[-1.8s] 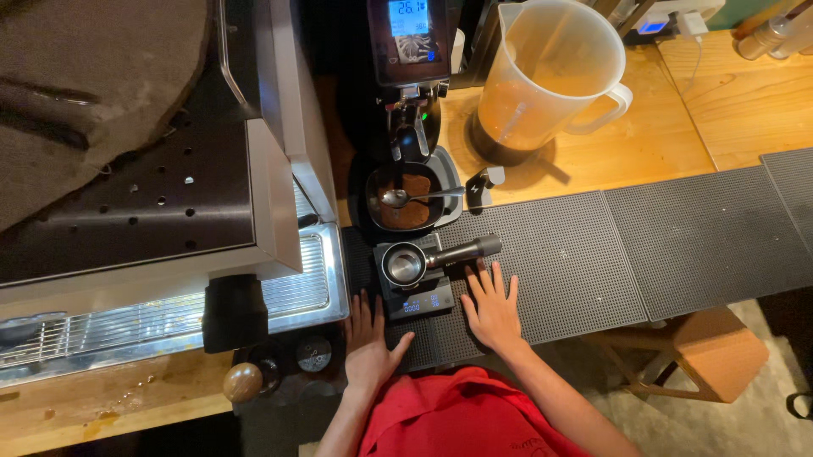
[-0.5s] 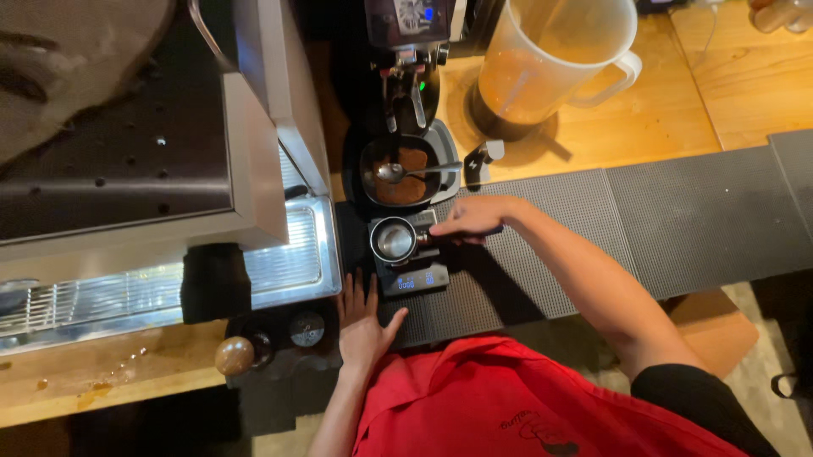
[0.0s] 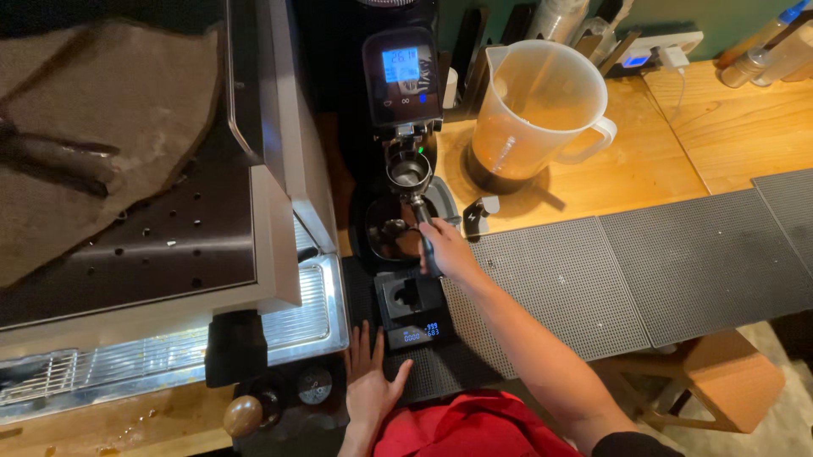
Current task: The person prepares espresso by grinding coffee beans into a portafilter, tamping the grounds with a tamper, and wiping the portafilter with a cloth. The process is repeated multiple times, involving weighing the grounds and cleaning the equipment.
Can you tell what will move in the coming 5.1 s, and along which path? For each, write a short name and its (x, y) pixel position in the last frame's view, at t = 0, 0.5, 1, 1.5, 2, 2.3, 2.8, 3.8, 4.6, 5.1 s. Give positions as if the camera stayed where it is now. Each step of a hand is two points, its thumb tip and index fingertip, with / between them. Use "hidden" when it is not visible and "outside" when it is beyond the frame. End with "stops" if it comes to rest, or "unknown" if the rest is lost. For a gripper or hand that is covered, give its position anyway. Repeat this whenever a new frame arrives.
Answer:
right hand: (424, 226)/(415, 230) (410, 207)/(408, 220) (461, 327)/(466, 294) (458, 322)/(465, 292) (457, 324)/(464, 295) (459, 326)/(468, 297) stops

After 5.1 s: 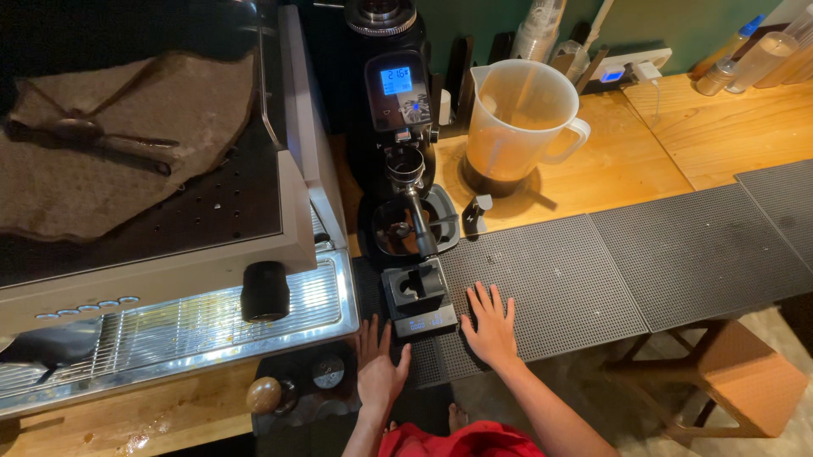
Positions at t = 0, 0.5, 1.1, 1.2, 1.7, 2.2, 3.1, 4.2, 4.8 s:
left hand: (406, 346)/(389, 322) (406, 346)/(389, 323) (407, 346)/(388, 323) (406, 345)/(388, 323) (407, 356)/(384, 328) outside outside outside/(44, 456) outside/(43, 455)
right hand: (463, 316)/(469, 289) (463, 316)/(470, 290) (463, 317)/(469, 290) (463, 317)/(469, 290) (472, 329)/(464, 321) (332, 418)/(325, 425) outside (136, 443)/(149, 410) (138, 441)/(153, 409)

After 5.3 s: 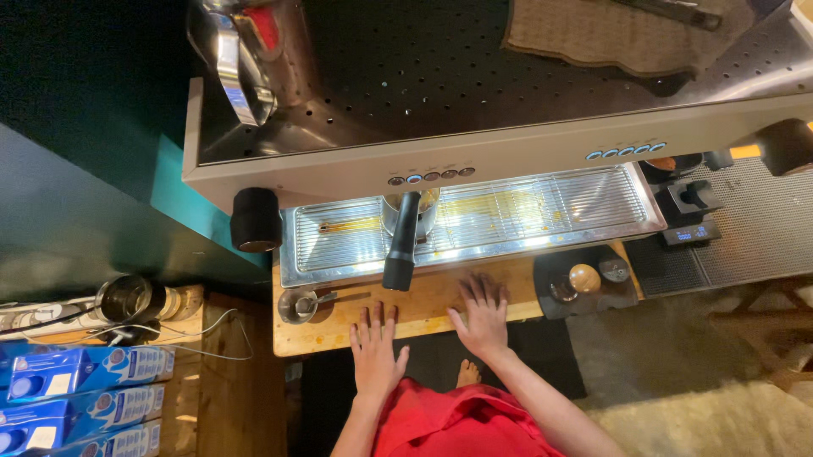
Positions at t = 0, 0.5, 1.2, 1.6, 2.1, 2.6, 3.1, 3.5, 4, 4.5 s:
stainless steel pitcher: (408, 213) (408, 213) (408, 213) (408, 213) (408, 213) (408, 213) (408, 213) (408, 213) (410, 216) (473, 209)
left hand: (406, 348)/(393, 309) (407, 347)/(394, 307) (407, 347)/(393, 307) (406, 347)/(394, 308) (406, 347)/(393, 307) (406, 346)/(393, 306) (406, 346)/(393, 306) (407, 330)/(397, 309) (420, 252)/(383, 218) (473, 244)/(474, 235)
right hand: (450, 311)/(458, 282) (450, 310)/(460, 282) (451, 310)/(459, 282) (450, 311)/(459, 282) (450, 311)/(459, 282) (450, 310)/(459, 282) (450, 311)/(457, 281) (454, 294)/(452, 284) (419, 240)/(435, 205) (481, 236)/(499, 203)

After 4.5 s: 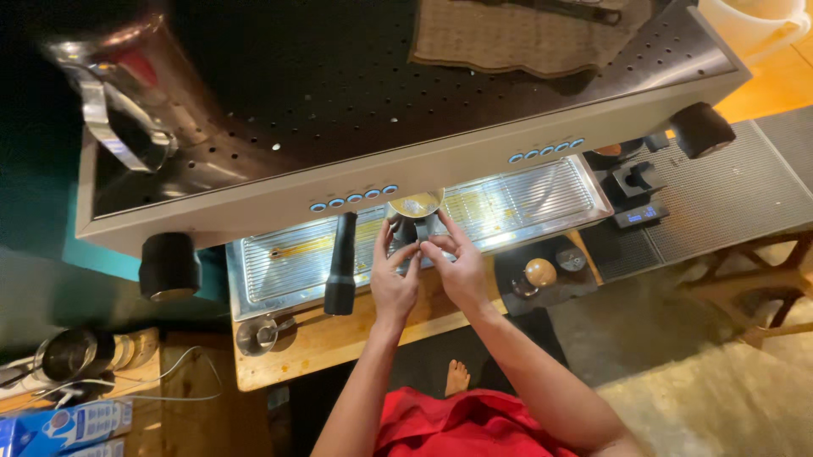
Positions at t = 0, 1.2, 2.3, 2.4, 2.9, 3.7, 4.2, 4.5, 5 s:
steel portafilter with black handle: (344, 249) (340, 249) outside outside outside outside outside outside outside
left hand: (420, 254)/(420, 245) (288, 383)/(294, 369) outside outside outside outside outside outside outside
right hand: (424, 247)/(440, 211) (342, 231)/(327, 241) outside outside outside outside outside outside outside

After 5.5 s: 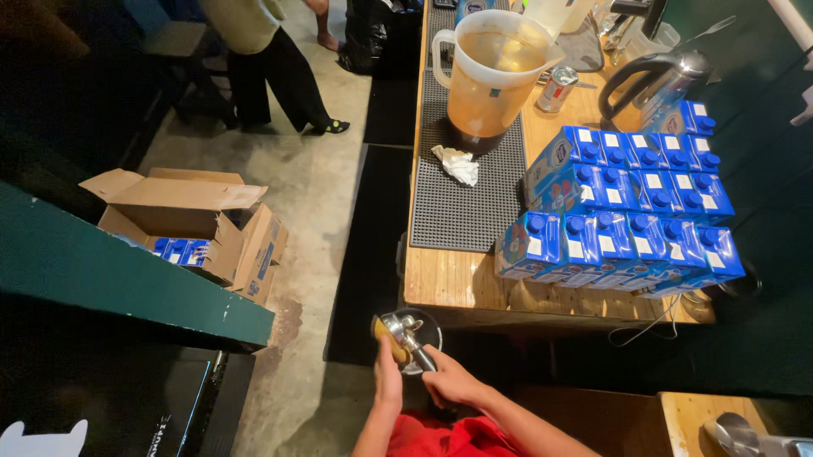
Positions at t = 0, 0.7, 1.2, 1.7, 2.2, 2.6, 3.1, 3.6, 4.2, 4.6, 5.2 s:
steel portafilter with black handle: (412, 343) (426, 342) (416, 340) (428, 341) (433, 351) (422, 345) (449, 366) outside outside outside outside
yellow cloth: (387, 340) (407, 351) (376, 349) (374, 333) (408, 339) (364, 345) (403, 351) (460, 400) hidden hidden hidden
left hand: (383, 337)/(402, 336) (408, 368)/(400, 372) (373, 339)/(383, 351) (381, 339)/(359, 311) (422, 367)/(413, 352) (343, 344)/(331, 345) (377, 347)/(381, 340) outside outside outside outside
right hand: (430, 384)/(418, 369) (442, 378)/(439, 371) (432, 376)/(428, 339) (448, 370)/(431, 361) (438, 370)/(432, 367) (434, 372)/(434, 344) (455, 415)/(444, 392) outside outside outside outside

